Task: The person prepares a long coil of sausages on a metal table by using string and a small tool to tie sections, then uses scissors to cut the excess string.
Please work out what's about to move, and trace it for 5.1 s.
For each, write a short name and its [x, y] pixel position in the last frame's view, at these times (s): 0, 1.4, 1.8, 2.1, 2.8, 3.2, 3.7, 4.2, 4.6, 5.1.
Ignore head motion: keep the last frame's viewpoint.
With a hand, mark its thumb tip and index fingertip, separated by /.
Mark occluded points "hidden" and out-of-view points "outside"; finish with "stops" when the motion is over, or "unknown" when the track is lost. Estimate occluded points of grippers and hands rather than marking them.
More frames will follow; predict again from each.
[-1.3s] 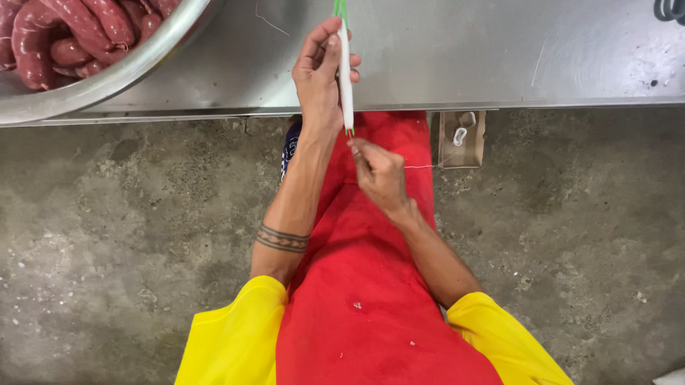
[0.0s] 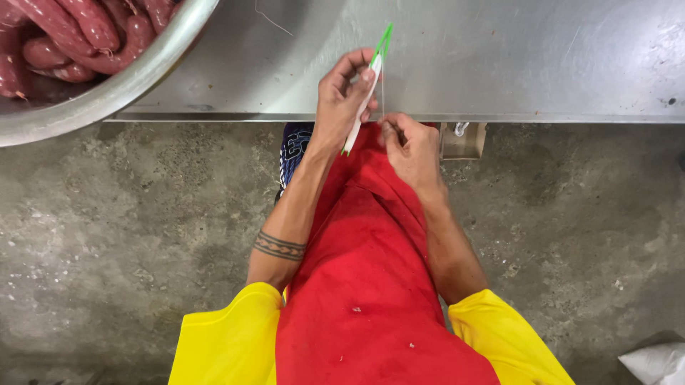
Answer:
green netting needle wound with white string: [367, 90] [350, 54] [345, 125] [349, 134] [363, 70] [350, 134] [351, 78] [349, 114] [351, 134] [343, 63]
strand of white string: [383, 113] [353, 134] [364, 109] [367, 95] [374, 128] [369, 93] [373, 97] [376, 114] [375, 96] [346, 139]
left hand: [372, 71]/[376, 56] [341, 18]/[343, 4] [349, 110]/[343, 92] [354, 121]/[358, 107] [356, 44]/[358, 24] [354, 117]/[355, 101] [353, 62]/[346, 43] [356, 94]/[348, 73] [362, 124]/[366, 109] [331, 30]/[334, 13]
right hand: [387, 125]/[383, 117] [357, 143]/[350, 136] [374, 105]/[370, 97] [372, 94]/[373, 90] [374, 130]/[366, 125] [372, 93]/[374, 88] [380, 109]/[374, 98] [386, 113]/[379, 105] [377, 94]/[379, 88] [350, 147]/[343, 137]

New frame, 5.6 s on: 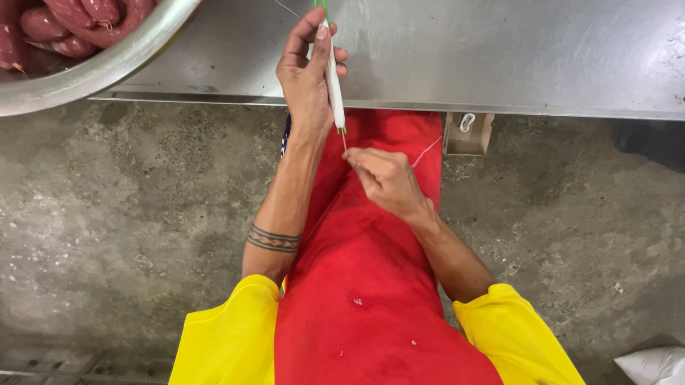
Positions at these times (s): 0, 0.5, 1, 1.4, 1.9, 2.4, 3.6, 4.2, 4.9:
green netting needle wound with white string: [332, 64] [352, 124] [358, 121] [363, 123] [348, 57] [352, 70] [361, 129] [360, 140] [354, 55]
strand of white string: [346, 152] [376, 102] [374, 100] [381, 96] [353, 132] [363, 143] [379, 161] [383, 109] [357, 136]
left hand: [326, 32]/[322, 12] [358, 112]/[356, 91] [364, 117]/[367, 100] [368, 122]/[369, 105] [345, 38]/[334, 32] [342, 41]/[341, 24] [373, 128]/[370, 121] [364, 133]/[369, 122] [346, 30]/[351, 17]
right hand: [358, 161]/[348, 153] [387, 103]/[382, 93] [376, 99]/[379, 95] [385, 94]/[386, 89] [358, 141]/[352, 130] [366, 144]/[356, 137] [385, 163]/[381, 157] [387, 109]/[389, 105] [360, 144]/[357, 138]

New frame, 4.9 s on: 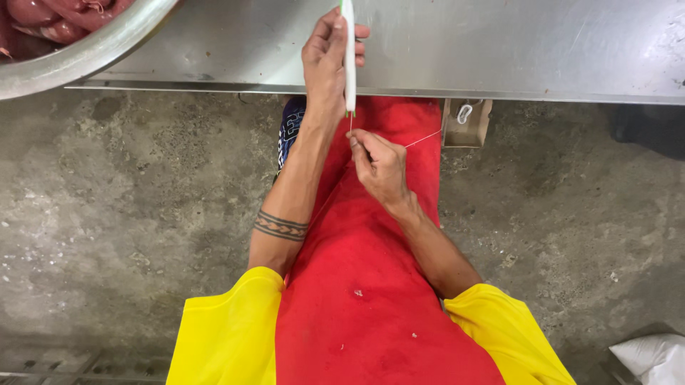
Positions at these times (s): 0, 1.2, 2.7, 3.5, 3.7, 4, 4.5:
green netting needle wound with white string: [349, 48] [351, 123] [338, 59] [340, 120] [330, 62] [345, 50] [346, 70]
strand of white string: [351, 132] [371, 95] [360, 122] [357, 102] [362, 105] [349, 133] [355, 122]
left hand: [340, 22]/[345, 8] [353, 117]/[354, 101] [323, 29]/[339, 18] [344, 104]/[345, 86] [331, 46]/[326, 28] [332, 20]/[341, 4] [337, 39]/[337, 29]
right hand: [355, 140]/[351, 133] [378, 95]/[375, 88] [367, 123]/[363, 118] [360, 102]/[357, 93] [369, 116]/[363, 107] [352, 141]/[342, 131] [361, 125]/[355, 118]

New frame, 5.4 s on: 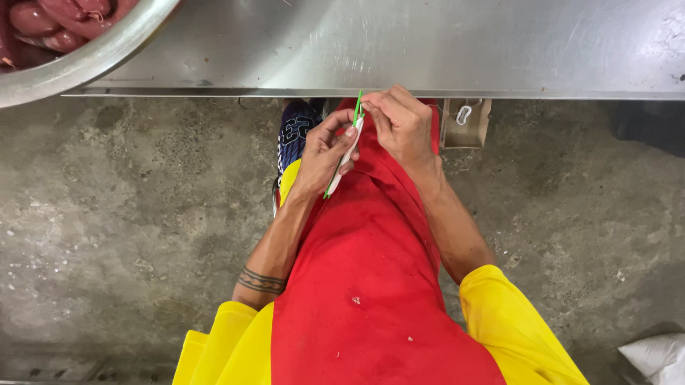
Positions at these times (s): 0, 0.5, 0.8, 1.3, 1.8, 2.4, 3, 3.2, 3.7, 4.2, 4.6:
green netting needle wound with white string: [347, 148] [315, 54] [341, 68] [344, 149] [332, 78] [348, 111] [346, 134] [353, 134] [354, 59] [393, 120] [404, 135]
strand of white string: [365, 104] [347, 137] [358, 135] [365, 105] [358, 111] [382, 105] [372, 107] [381, 109] [363, 131] [438, 126] [443, 113]
left hand: [355, 129]/[360, 119] [307, 30]/[300, 17] [328, 41]/[327, 24] [350, 134]/[351, 121] [330, 63]/[319, 47] [351, 96]/[348, 78] [358, 127]/[364, 114] [362, 129]/[367, 120] [353, 43]/[345, 23] [401, 100]/[399, 83] [415, 125]/[419, 115]
right hand: [370, 102]/[367, 97] [353, 148]/[345, 141] [359, 139]/[350, 139] [374, 105]/[369, 98] [362, 121]/[357, 111] [386, 103]/[385, 95] [373, 107]/[375, 100] [383, 107]/[387, 102] [371, 144]/[365, 133] [445, 124]/[446, 120] [445, 111]/[451, 109]

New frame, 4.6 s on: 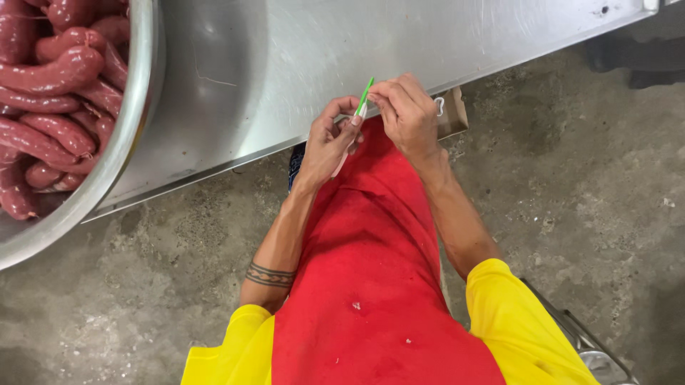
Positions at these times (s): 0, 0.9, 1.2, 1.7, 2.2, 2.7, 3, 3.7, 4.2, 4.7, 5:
green netting needle wound with white string: [352, 128] outside outside outside [332, 31] outside outside [329, 41] [336, 10] outside [350, 36]
strand of white string: [370, 96] [338, 78] [335, 45] outside outside [334, 34] [335, 58] outside outside [378, 34] outside
left hand: [358, 115]/[360, 103] outside outside outside outside outside outside [332, 13]/outside outside outside [357, 9]/outside
right hand: [373, 92]/[375, 89] [350, 84]/[341, 73] [353, 56]/[340, 49] outside outside [345, 50]/[333, 41] [357, 70]/[339, 63] outside outside [386, 35]/[379, 24] outside

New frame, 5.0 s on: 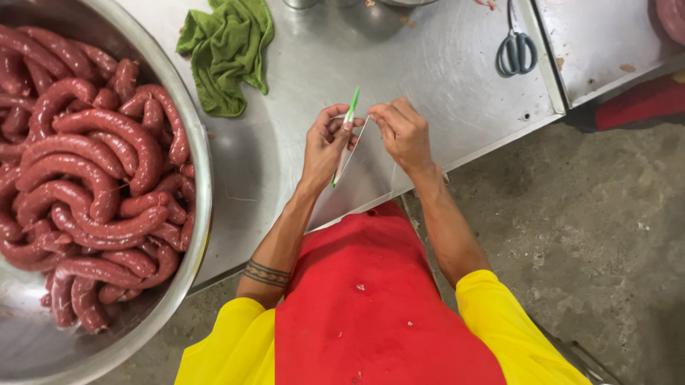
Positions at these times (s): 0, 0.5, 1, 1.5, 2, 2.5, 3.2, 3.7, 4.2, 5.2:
green netting needle wound with white string: [346, 139] [345, 142] [328, 82] [323, 106] [331, 152] [358, 137] [357, 136] [271, 128] [302, 93] [354, 93]
strand of white string: [369, 115] [359, 119] [344, 155] [343, 147] [341, 119] [370, 125] [424, 175] [397, 146] [398, 139] [402, 109]
gray-handled scissors: [514, 41] [514, 41] [514, 41] [514, 41] [514, 41] [514, 41] [514, 41] [514, 41] [509, 83] [462, 122]
left hand: [350, 122]/[350, 107] [347, 129]/[352, 118] [315, 64]/[317, 48] [325, 85]/[314, 72] [337, 137]/[338, 126] [362, 123]/[363, 112] [362, 123]/[358, 112] [269, 123]/[257, 117] [304, 82]/[290, 76] [357, 80]/[350, 74]
right hand: [375, 114]/[372, 109] [360, 119]/[355, 111] [351, 160]/[343, 157] [353, 152]/[341, 147] [345, 118]/[345, 115] [371, 125]/[370, 119] [484, 158]/[484, 160] [481, 163]/[467, 150] [485, 95]/[505, 85] [391, 181]/[420, 171]

